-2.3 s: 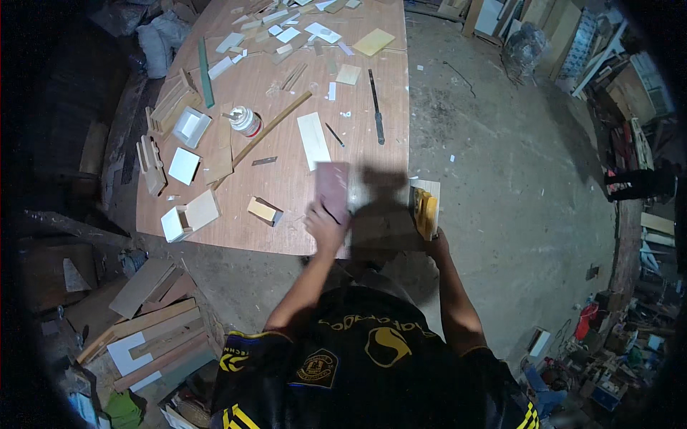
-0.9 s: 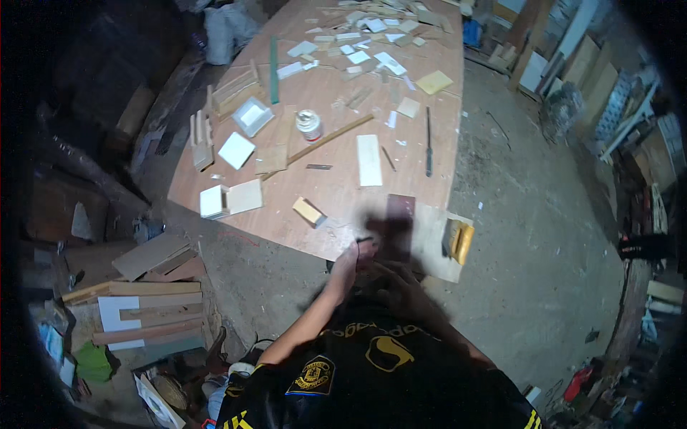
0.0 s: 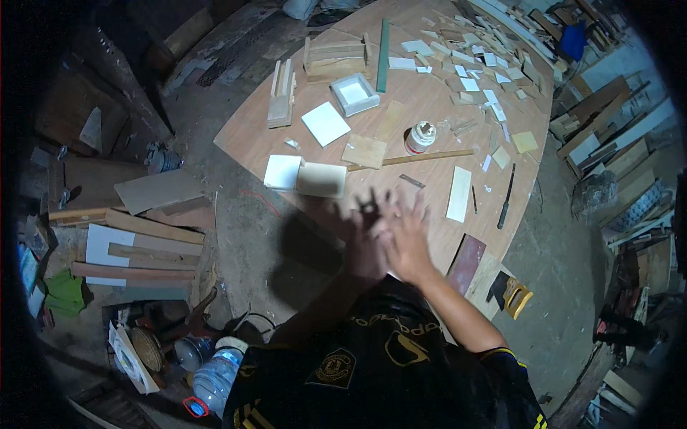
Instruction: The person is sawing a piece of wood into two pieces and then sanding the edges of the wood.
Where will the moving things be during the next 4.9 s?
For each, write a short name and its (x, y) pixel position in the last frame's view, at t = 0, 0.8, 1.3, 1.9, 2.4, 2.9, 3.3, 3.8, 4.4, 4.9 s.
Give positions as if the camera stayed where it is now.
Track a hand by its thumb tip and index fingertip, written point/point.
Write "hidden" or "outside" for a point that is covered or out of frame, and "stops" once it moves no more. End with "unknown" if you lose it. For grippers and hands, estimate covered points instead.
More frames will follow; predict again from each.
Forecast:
left hand: (377, 220)/(396, 192) (339, 195)/(403, 179) (336, 189)/(399, 176) (346, 191)/(402, 197) (361, 199)/(410, 211) (369, 211)/(411, 228) (372, 215)/(407, 226) (339, 216)/(373, 222) (311, 222)/(336, 223) (305, 230)/(322, 230)
right hand: (378, 232)/(381, 198) (432, 236)/(438, 216) (433, 239)/(436, 228) (422, 247)/(426, 241) (420, 254)/(425, 245) (421, 256)/(427, 250) (426, 257)/(425, 259) (394, 261)/(393, 256) (434, 206)/(448, 205) (431, 209)/(444, 208)

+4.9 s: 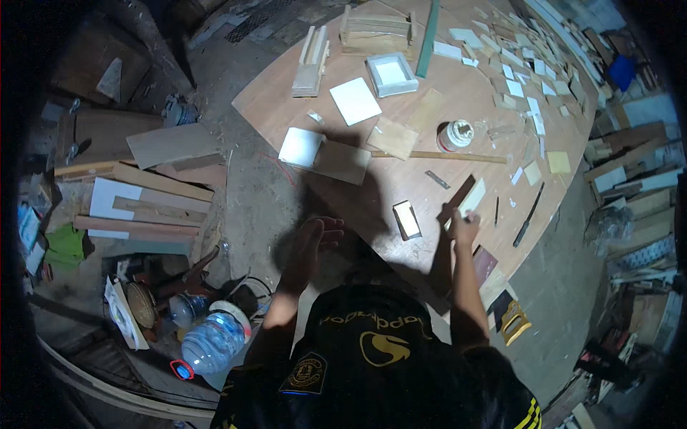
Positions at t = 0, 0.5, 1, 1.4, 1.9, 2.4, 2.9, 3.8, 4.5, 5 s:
long pale rectangular wood piece: (467, 204) (345, 225) (344, 220) (342, 196) (329, 174) (322, 174) stops
left hand: (308, 224)/(327, 223) (338, 219)/(333, 205) (328, 217)/(323, 208) (329, 196)/(329, 191) (277, 196)/(286, 198) (279, 184)/(288, 187) stops
right hand: (445, 208)/(458, 209) (369, 249)/(358, 224) (358, 237)/(351, 221) (354, 217)/(356, 206) (341, 191)/(342, 185) (335, 192)/(336, 187) stops

